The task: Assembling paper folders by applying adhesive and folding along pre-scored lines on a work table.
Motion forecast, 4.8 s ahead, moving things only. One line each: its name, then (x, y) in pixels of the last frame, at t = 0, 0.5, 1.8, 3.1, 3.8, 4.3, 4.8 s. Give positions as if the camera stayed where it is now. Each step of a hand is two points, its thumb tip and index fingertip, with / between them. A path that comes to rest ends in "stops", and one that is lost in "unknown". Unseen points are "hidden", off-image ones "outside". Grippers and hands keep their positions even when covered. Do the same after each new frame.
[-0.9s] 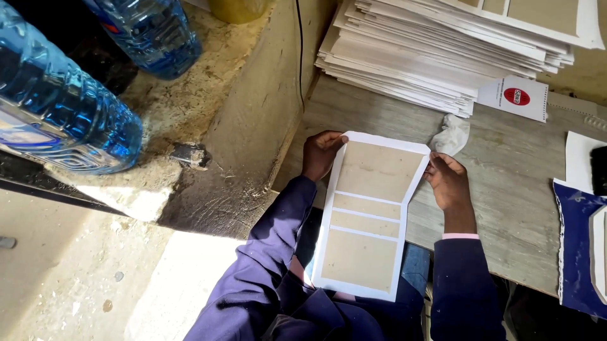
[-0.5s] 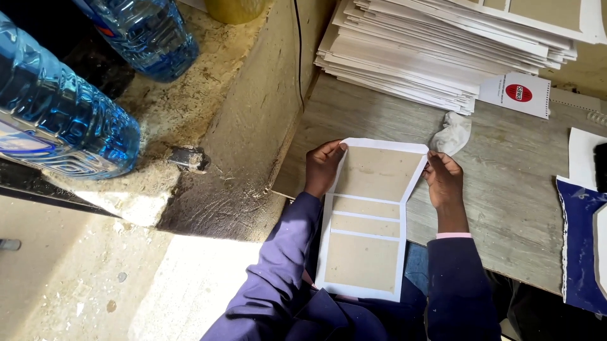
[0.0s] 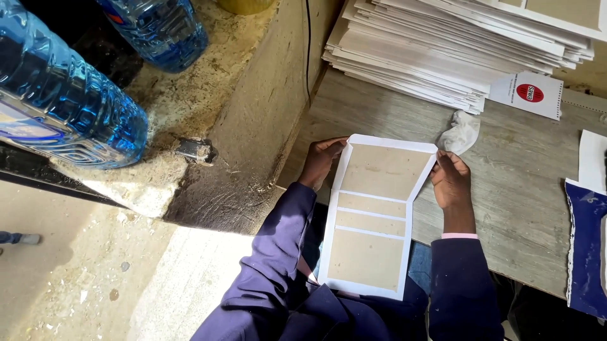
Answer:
white paper folder with brown cardboard panels: (373, 214) (373, 209) (368, 214) (372, 214) (381, 218) (431, 94) (382, 171)
crumpled white cloth: (460, 134) (460, 134) (460, 134) (351, 117) (435, 149) (461, 175) (407, 178)
left hand: (345, 144)/(351, 136) (350, 132)/(354, 129) (363, 149)/(366, 143) (369, 162)/(369, 159) (357, 207)/(355, 202) (398, 164)/(426, 124) (378, 166)/(367, 144)
right hand: (439, 151)/(437, 156) (427, 150)/(420, 144) (373, 157)/(395, 147) (360, 142)/(360, 141) (425, 172)/(431, 155) (473, 184)/(471, 182) (405, 194)/(404, 188)

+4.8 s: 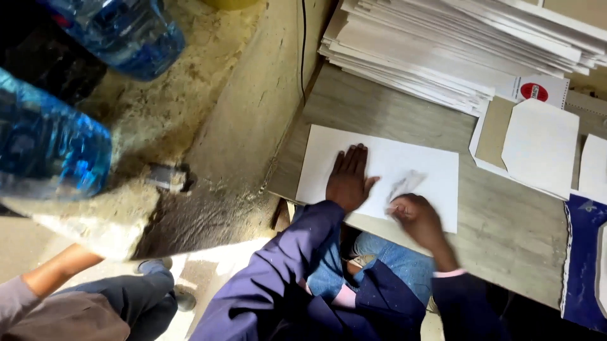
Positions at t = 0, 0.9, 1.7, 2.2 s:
crumpled white cloth: (406, 188) (385, 128) (371, 119) (371, 159)
left hand: (376, 173)/(364, 149) (368, 172)/(367, 151) (349, 175)/(358, 150) (351, 177)/(356, 149)
right hand: (404, 204)/(402, 197) (387, 155)/(386, 153) (376, 144)/(375, 144) (363, 181)/(369, 179)

